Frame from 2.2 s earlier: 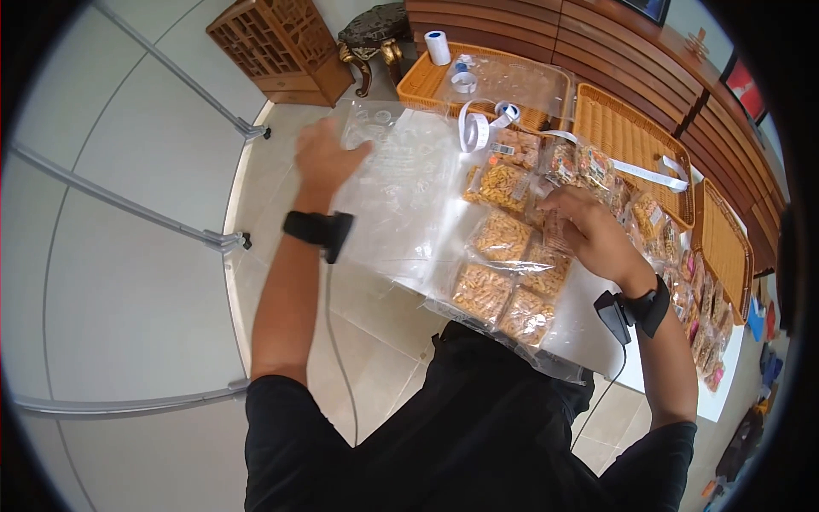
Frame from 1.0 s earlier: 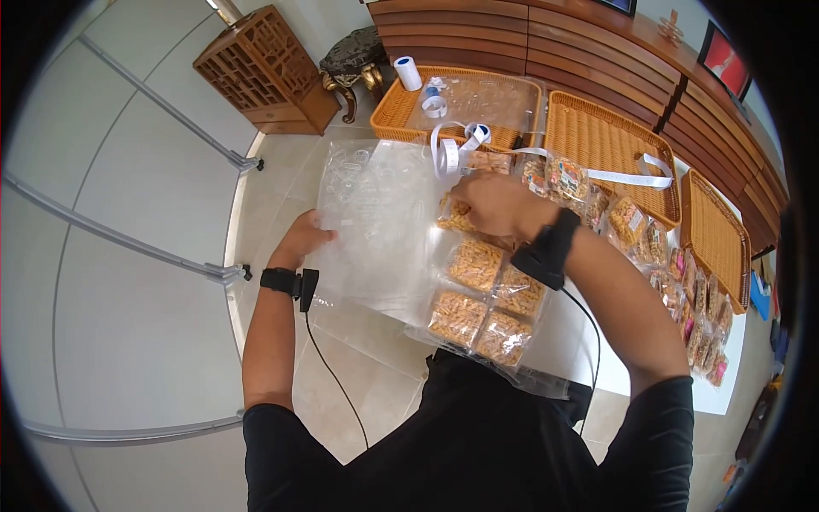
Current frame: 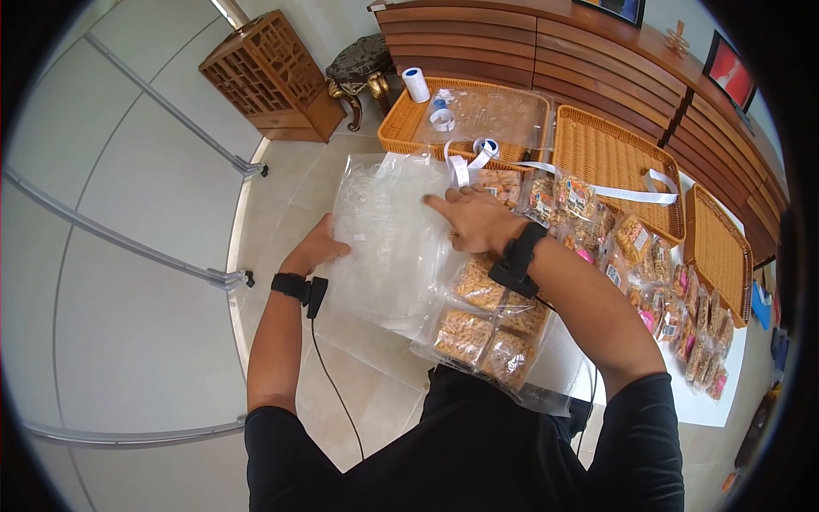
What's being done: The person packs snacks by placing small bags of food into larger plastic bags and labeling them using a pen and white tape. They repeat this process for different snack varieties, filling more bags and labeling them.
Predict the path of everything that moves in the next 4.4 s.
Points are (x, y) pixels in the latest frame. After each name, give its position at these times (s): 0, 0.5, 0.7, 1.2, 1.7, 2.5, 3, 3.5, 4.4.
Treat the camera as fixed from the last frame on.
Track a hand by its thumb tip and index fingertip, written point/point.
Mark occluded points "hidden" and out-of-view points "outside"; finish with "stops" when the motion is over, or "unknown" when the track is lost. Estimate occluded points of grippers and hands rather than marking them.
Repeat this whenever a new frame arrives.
white label strip with roll: (540, 165) (540, 165) (540, 165) (540, 165) (540, 165) (465, 168) (523, 155) (509, 132) (526, 177)
left hand: (349, 251)/(344, 220) (374, 248)/(391, 197) (393, 261)/(428, 228) (410, 261)/(447, 250) (413, 238)/(421, 227) (409, 299)/(413, 277) (392, 378)/(391, 359) (411, 352)/(416, 327) (527, 209)/(516, 181)
right hand: (460, 239)/(430, 197) (461, 236)/(434, 177) (458, 240)/(435, 180) (457, 243)/(444, 207) (453, 240)/(448, 214) (479, 168)/(457, 147) (461, 166)/(455, 164) (520, 146)/(517, 130) (582, 188)/(561, 165)

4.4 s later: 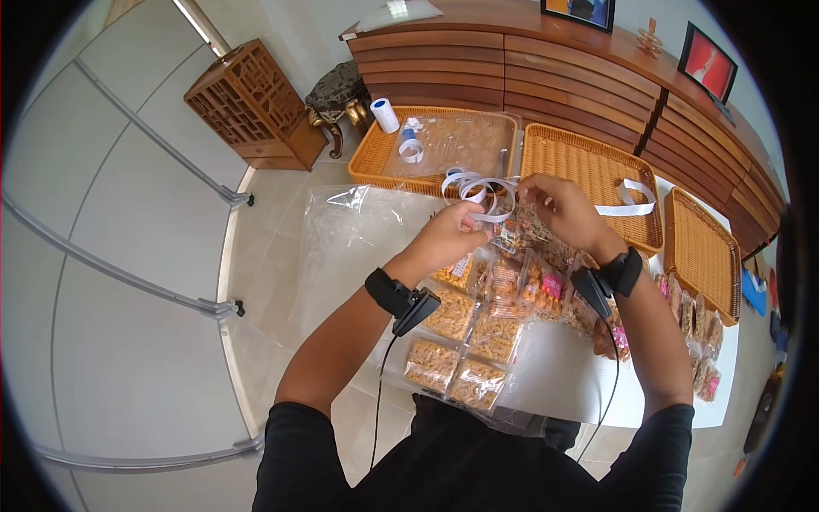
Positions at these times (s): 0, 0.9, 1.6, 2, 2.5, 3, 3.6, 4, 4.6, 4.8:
white label strip with roll: (493, 202) (482, 173) (605, 240) (588, 238) (576, 238) (582, 231) (565, 244) (554, 252) (548, 241) (549, 239)
left hand: (488, 238)/(478, 210) (458, 231)/(466, 213) (585, 271)/(586, 249) (537, 256)/(539, 250) (510, 264)/(514, 254) (528, 230)/(533, 225) (539, 229)/(538, 224) (548, 256)/(546, 250) (552, 248)/(552, 248) (544, 247)/(545, 247)
right hand: (545, 212)/(522, 190) (508, 169)/(504, 160) (648, 230)/(648, 226) (659, 236)/(661, 231) (672, 223)/(674, 217) (641, 255)/(633, 194) (593, 276)/(598, 268) (578, 248)/(579, 235) (566, 260)/(569, 245) (558, 255)/(564, 246)

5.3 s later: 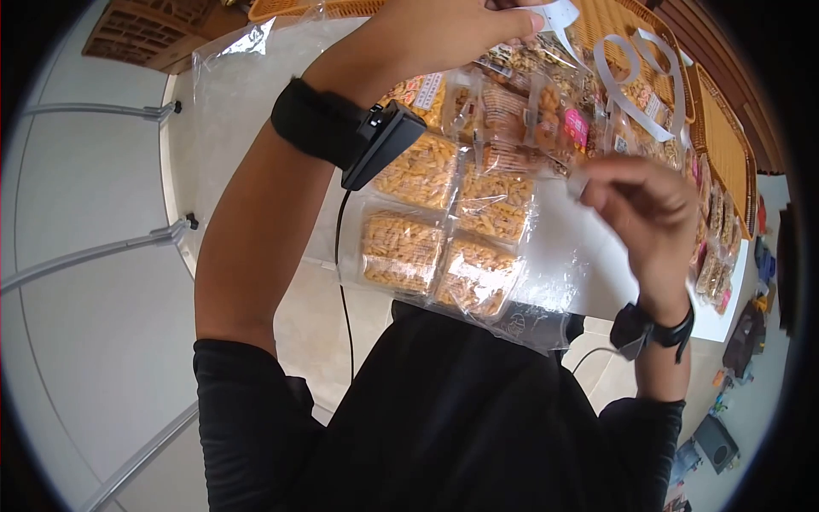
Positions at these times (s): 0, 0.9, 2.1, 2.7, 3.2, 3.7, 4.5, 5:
white label strip with roll: (561, 18) (576, 33) (581, 50) stops
clear bag of four yellow snack packs: (450, 224) (450, 224) (450, 224) (450, 224) (452, 230) (495, 281) (543, 319) (593, 326)
small white sticker label: (577, 184) (533, 205) (505, 209) (505, 209) (505, 209) (558, 280) (594, 328) (642, 342)
left hand: (551, 26)/(542, 36) (552, 50)/(547, 51) (366, 303)/(347, 238) (208, 294)/(204, 302) (413, 301)/(374, 249) (384, 335)/(395, 298) (467, 337)/(488, 293) (499, 346)/(496, 283)
right hand: (592, 192)/(586, 168) (515, 200)/(515, 181) (594, 339)/(610, 314) (579, 253)/(618, 219) (532, 242)/(533, 249) (582, 309)/(581, 316) (602, 370)/(591, 348) (652, 388)/(642, 373)

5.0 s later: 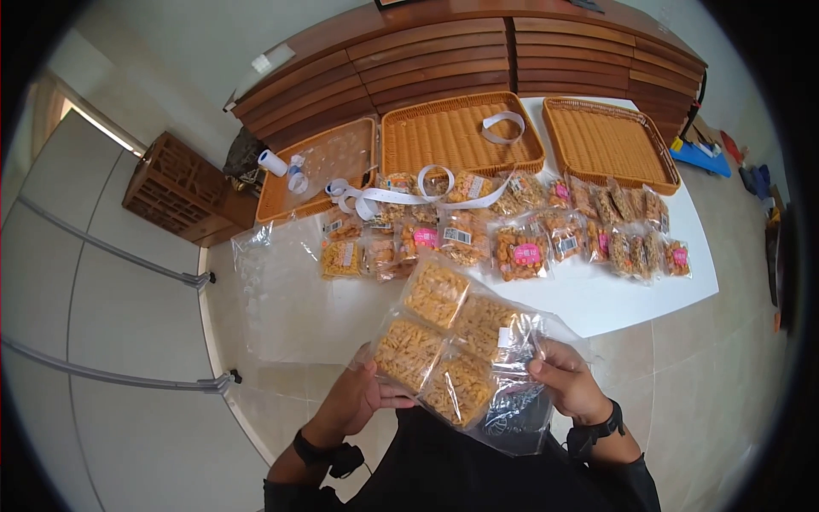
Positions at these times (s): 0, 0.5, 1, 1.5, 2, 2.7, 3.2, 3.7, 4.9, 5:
clear bag of four yellow snack packs: (450, 340) (430, 100) (425, 111) (421, 126) (428, 133) (418, 137) stops
small white sticker label: (504, 337) (484, 93) (447, 102) (441, 128) (448, 137) (436, 142) (432, 135) stops
single clear plastic bag: hidden hidden hidden hidden hidden hidden hidden (276, 286) (274, 303) (273, 302)
left hand: (372, 356)/(389, 338) (358, 76)/(373, 90) (406, 102)/(408, 107) (403, 123)/(394, 118) (416, 141)/(394, 138) (413, 159)/(392, 140) (386, 134)/(374, 124) (355, 375)/(354, 329) (284, 340)/(267, 347) (284, 340)/(271, 344)
right hand: (532, 363)/(514, 357) (500, 134)/(484, 127) (444, 119)/(437, 113) (436, 153)/(441, 163) (456, 115)/(455, 118) (446, 135)/(454, 130) (462, 136)/(466, 130) (465, 317)/(447, 290) (392, 357)/(384, 350) (392, 357)/(384, 351)

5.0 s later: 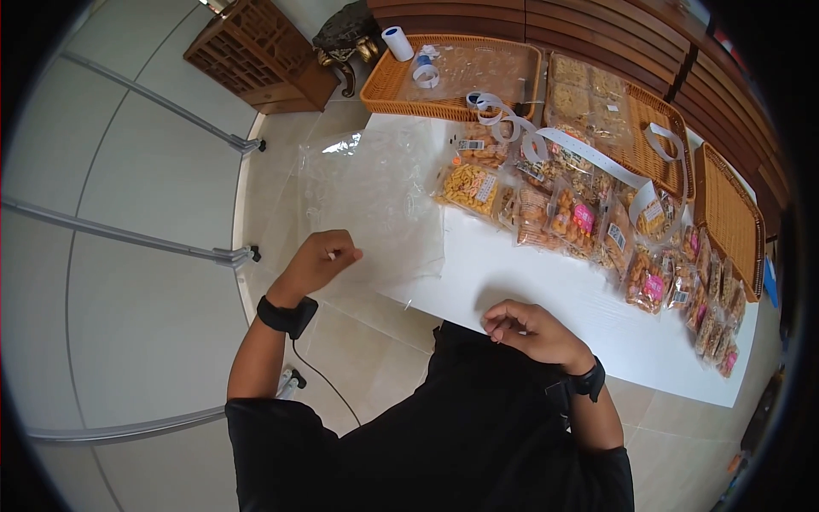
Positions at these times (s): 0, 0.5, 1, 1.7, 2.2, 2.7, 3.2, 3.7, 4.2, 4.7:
single clear plastic bag: (371, 211) (361, 223) (372, 218) (491, 268) (609, 306) (612, 309) (595, 305) (606, 311) (599, 311) (603, 318)
left hand: (363, 260)/(342, 260) (354, 283)/(339, 286) (353, 244)/(345, 266) (536, 304)/(537, 297) (582, 356)/(597, 324) (604, 346)/(618, 315) (553, 317)/(551, 321) (578, 316)/(576, 318) (570, 319)/(565, 321) (571, 322)/(566, 327)
right hand: (495, 333)/(487, 321) (498, 335)/(489, 326) (503, 334)/(494, 324) (532, 321)/(531, 308) (648, 328)/(631, 330) (613, 333)/(601, 323) (593, 323)/(585, 312) (716, 371)/(728, 365) (707, 345)/(735, 337) (724, 362)/(740, 347)

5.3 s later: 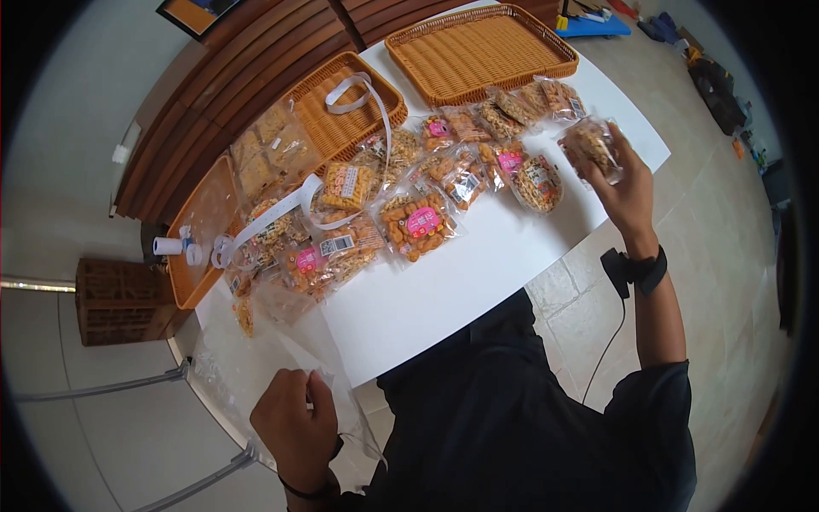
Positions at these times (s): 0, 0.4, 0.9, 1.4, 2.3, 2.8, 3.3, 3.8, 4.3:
single clear plastic bag: (288, 365) (367, 352) (354, 364) (333, 378) (326, 357) (320, 361) (326, 358) (327, 353) (333, 352)
round nut cracker packets: (591, 151) (522, 280) (434, 346) (372, 359) (336, 356) (317, 365) stops
left hand: (314, 375)/(311, 388) (399, 337)/(394, 345) (397, 367)/(394, 372) (395, 392)/(386, 393) (406, 374)/(395, 372) (404, 376)/(394, 362) (407, 366)/(399, 358) (410, 361)/(403, 350) (408, 360)/(401, 349)
right hand: (591, 163)/(604, 124) (523, 314)/(525, 233) (429, 371)/(416, 331) (365, 365)/(356, 343) (379, 378)/(357, 362) (361, 374)/(345, 371) (358, 381)/(309, 377) (348, 375)/(319, 343) (342, 389)/(300, 353)

